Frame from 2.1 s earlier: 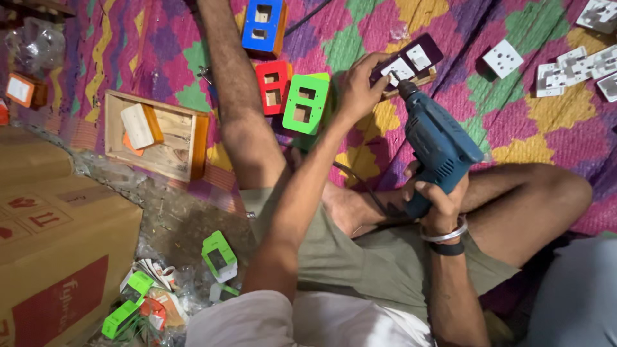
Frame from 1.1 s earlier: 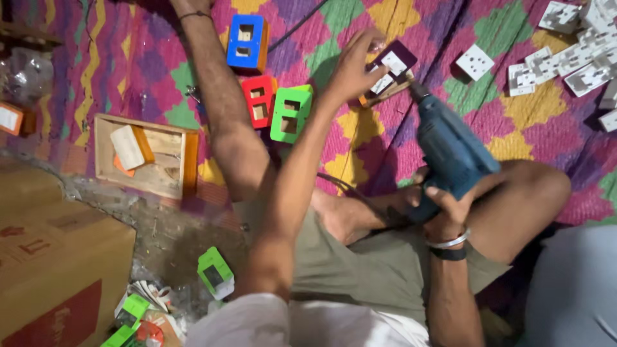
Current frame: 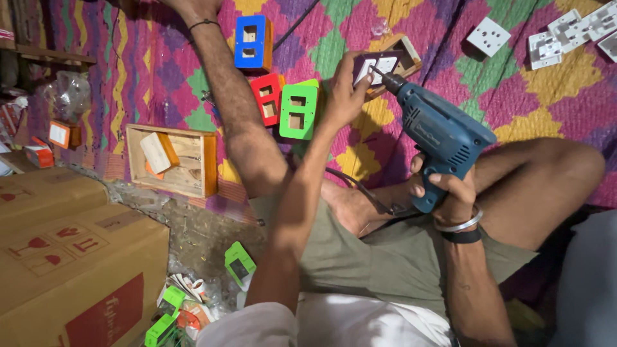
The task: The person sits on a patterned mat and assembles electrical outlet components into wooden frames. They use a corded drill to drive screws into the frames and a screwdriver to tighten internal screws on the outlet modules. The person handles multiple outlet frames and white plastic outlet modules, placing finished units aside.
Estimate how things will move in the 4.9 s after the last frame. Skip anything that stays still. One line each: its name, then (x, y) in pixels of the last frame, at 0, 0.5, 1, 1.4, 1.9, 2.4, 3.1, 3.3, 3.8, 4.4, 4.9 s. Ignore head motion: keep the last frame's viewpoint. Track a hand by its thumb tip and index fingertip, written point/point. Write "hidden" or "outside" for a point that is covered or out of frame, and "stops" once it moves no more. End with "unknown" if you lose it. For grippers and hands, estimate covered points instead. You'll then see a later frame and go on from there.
blue corded drill: (443, 130) (444, 133) (449, 131) (453, 123) (496, 133) (496, 128) (498, 132) (503, 116) (474, 69) hidden hidden
purple faceplate with white outlets: (376, 69) (378, 71) (379, 71) (380, 67) (380, 78) (382, 78) (386, 71) (357, 71) (173, 86) (37, 82) hidden
small wooden outlet box: (397, 60) (397, 60) (397, 60) (397, 60) (397, 60) (397, 60) (390, 87) (340, 90) (170, 102) outside outside
left hand: (369, 76)/(362, 54) (370, 77)/(365, 59) (372, 79)/(373, 56) (373, 78)/(376, 53) (375, 103)/(375, 94) (369, 97)/(366, 89) (394, 97)/(364, 43) (404, 81)/(367, 39) (259, 84)/(212, 57) (137, 42)/(125, 54) (168, 23)/(134, 36)
right hand: (436, 179)/(429, 137) (436, 175)/(430, 141) (449, 170)/(441, 135) (452, 163)/(441, 135) (487, 174)/(463, 166) (492, 172)/(469, 156) (492, 173)/(465, 160) (493, 164)/(472, 142) (346, 182)/(344, 176) (311, 129)/(317, 127) (302, 120)/(306, 121)

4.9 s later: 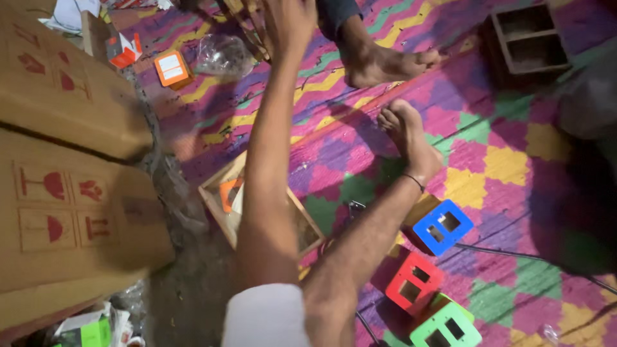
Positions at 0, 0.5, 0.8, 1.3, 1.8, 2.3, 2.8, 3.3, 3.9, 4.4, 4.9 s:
small wooden outlet box: (280, 17) outside outside outside outside hidden hidden hidden hidden hidden hidden
left hand: (432, 129)/(396, 101) (307, 203)/(297, 189) (370, 298)/(374, 242) (387, 296)/(395, 237) (380, 265)/(392, 238) (465, 90)/(457, 83) (453, 115)/(451, 109) (441, 89)/(435, 94) (462, 85)/(461, 76) (472, 89)/(463, 81) (447, 119)/(466, 96)
right hand: (382, 266)/(384, 270) (371, 319)/(373, 331) outside outside outside/(365, 343) outside/(436, 331) (451, 65)/(455, 64) (381, 46)/(392, 12) (420, 28)/(434, 2) outside (513, 295)/(516, 276)

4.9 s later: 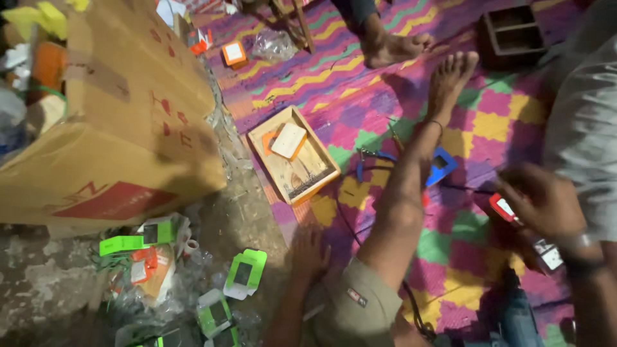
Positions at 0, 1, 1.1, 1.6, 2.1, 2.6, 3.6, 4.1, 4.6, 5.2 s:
blue corded drill: (518, 313) (517, 329) (523, 327) (534, 340) (540, 341) (514, 322) (508, 320) (512, 323) (501, 328) (479, 314)
purple faceplate with white outlets: (548, 254) (548, 254) (548, 254) (571, 259) (469, 226) (480, 230) (479, 229) (476, 228) (477, 232) (472, 230)
small wooden outlet box: (536, 262) (536, 262) (536, 262) (567, 277) (484, 252) (507, 268) stops
left hand: (467, 61)/(484, 38) (395, 205)/(397, 199) (454, 245)/(456, 233) (577, 271)/outside (480, 261)/(496, 222) (489, 239)/(496, 223) (486, 238)/(494, 226) (481, 238)/(491, 227) (472, 238)/(485, 225) (469, 240)/(486, 231)
right hand: (503, 188)/(508, 179) (510, 338)/outside (517, 344)/outside outside/(517, 339) outside outside/(530, 342) outside/(525, 339) outside/(530, 340) outside/(524, 343) (462, 342)/(522, 337)

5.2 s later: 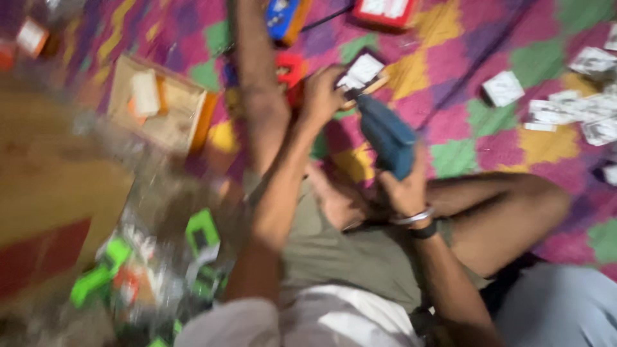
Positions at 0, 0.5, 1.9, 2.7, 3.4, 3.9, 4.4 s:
blue corded drill: (388, 137) (395, 134) (410, 130) (404, 133) (417, 138) (424, 140) (428, 141)
purple faceplate with white outlets: (360, 73) (358, 64) (349, 71) (354, 71) (344, 75) (346, 81) (347, 89)
left hand: (342, 86)/(345, 68) (346, 84)/(344, 74) (341, 94)/(333, 79) (330, 86)/(334, 76) (339, 98)/(332, 86) (331, 95)/(335, 89) (335, 101)/(335, 98)
right hand: (379, 169)/(409, 128) (386, 172)/(406, 132) (404, 168)/(409, 133) (398, 173)/(403, 139) (413, 175)/(410, 141) (426, 173)/(412, 143) (438, 171)/(414, 158)

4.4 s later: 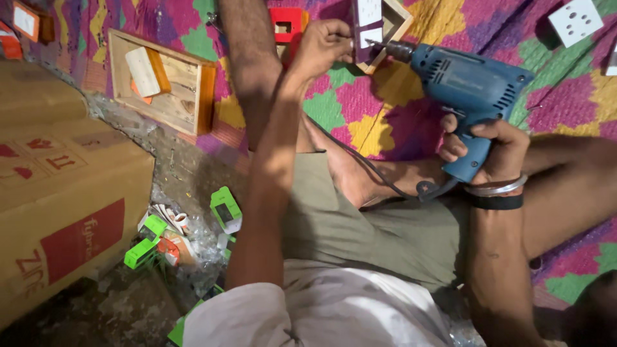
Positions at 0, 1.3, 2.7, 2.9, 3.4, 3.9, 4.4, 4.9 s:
blue corded drill: (472, 87) (466, 87) (461, 93) stops
purple faceplate with white outlets: (368, 23) (364, 29) (358, 39) (358, 41) (356, 40) (356, 42) stops

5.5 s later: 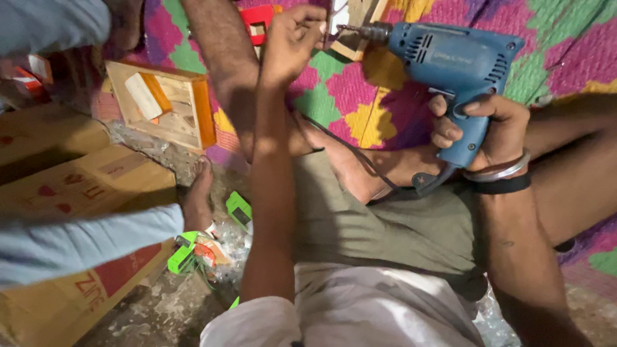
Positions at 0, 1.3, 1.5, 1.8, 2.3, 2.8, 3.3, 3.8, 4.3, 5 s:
blue corded drill: (458, 64) (459, 68) (459, 68) (458, 65) (456, 66) (456, 69) (456, 68) (456, 66) (501, 50) outside
purple faceplate with white outlets: (337, 17) (344, 14) (344, 14) (340, 14) outside outside (344, 3) (345, 0) (345, 4) outside
small wooden outlet box: (360, 23) (360, 23) (360, 23) (360, 23) (360, 23) (360, 23) (360, 23) (360, 23) (360, 23) (329, 3)
left hand: (326, 30)/(328, 20) (330, 28)/(332, 26) (329, 27)/(332, 35) (328, 22)/(331, 36) (328, 23)/(330, 30) (327, 21)/(328, 31) (329, 18)/(330, 32) (329, 18)/(331, 28) (331, 20)/(331, 25) (381, 39)/(376, 17)
right hand: (478, 107)/(443, 90) (475, 112)/(439, 89) (475, 113)/(442, 93) (474, 113)/(439, 91) (473, 111)/(441, 91) (466, 116)/(439, 79) (467, 118)/(443, 77) (467, 117)/(442, 77) (511, 104)/(474, 83) (518, 39)/(575, 0)

